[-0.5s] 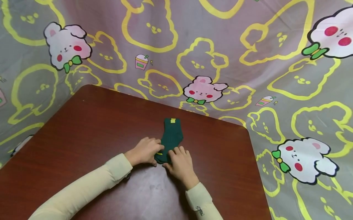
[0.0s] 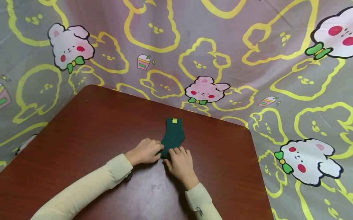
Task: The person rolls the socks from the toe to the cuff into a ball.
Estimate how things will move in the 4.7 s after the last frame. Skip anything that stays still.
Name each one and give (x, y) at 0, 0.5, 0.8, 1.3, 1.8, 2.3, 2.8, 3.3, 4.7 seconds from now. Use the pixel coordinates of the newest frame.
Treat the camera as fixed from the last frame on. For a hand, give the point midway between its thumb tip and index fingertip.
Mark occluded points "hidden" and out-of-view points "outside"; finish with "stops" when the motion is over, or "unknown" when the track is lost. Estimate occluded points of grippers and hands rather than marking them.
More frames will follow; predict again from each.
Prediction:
left hand: (161, 153) (165, 147) (167, 145) (166, 144) (167, 150) (169, 145) stops
right hand: (168, 157) (173, 150) (175, 152) (170, 153) (172, 150) (175, 147) (175, 145) (173, 151) (175, 146)

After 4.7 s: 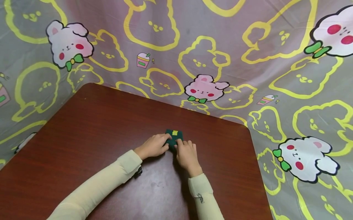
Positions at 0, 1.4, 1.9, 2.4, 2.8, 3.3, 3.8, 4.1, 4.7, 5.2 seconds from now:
dark green pair of socks: (174, 139) (174, 140) (174, 140) (173, 141) (174, 144) (173, 147) (173, 147) (173, 148) (179, 130) (181, 127)
left hand: (170, 142) (170, 145) (169, 146) (170, 146) (170, 141) (168, 144) (168, 148) (169, 146) (171, 131) (176, 125)
right hand: (175, 144) (173, 147) (174, 147) (176, 146) (177, 143) (174, 143) (174, 145) (175, 146) (183, 131) (182, 129)

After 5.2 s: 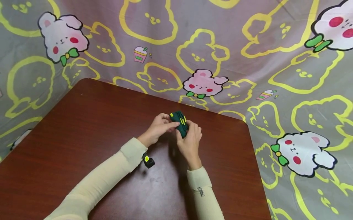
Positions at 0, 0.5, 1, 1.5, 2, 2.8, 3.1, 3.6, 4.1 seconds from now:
dark green pair of socks: (179, 123) (176, 123) (178, 129) (177, 130) (177, 134) (179, 138) (178, 135) (178, 134) (173, 129)
left hand: (174, 121) (175, 120) (181, 127) (181, 128) (179, 131) (177, 138) (176, 131) (177, 127) (173, 121)

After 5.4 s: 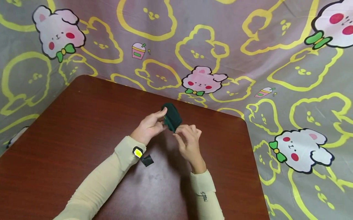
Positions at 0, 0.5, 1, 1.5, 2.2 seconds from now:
dark green pair of socks: (172, 117) (174, 118) (174, 119) (173, 120) (170, 129)
left hand: (167, 108) (171, 113) (170, 114) (170, 119) (165, 129)
right hand: (173, 135) (177, 131) (179, 123) (180, 122) (176, 129)

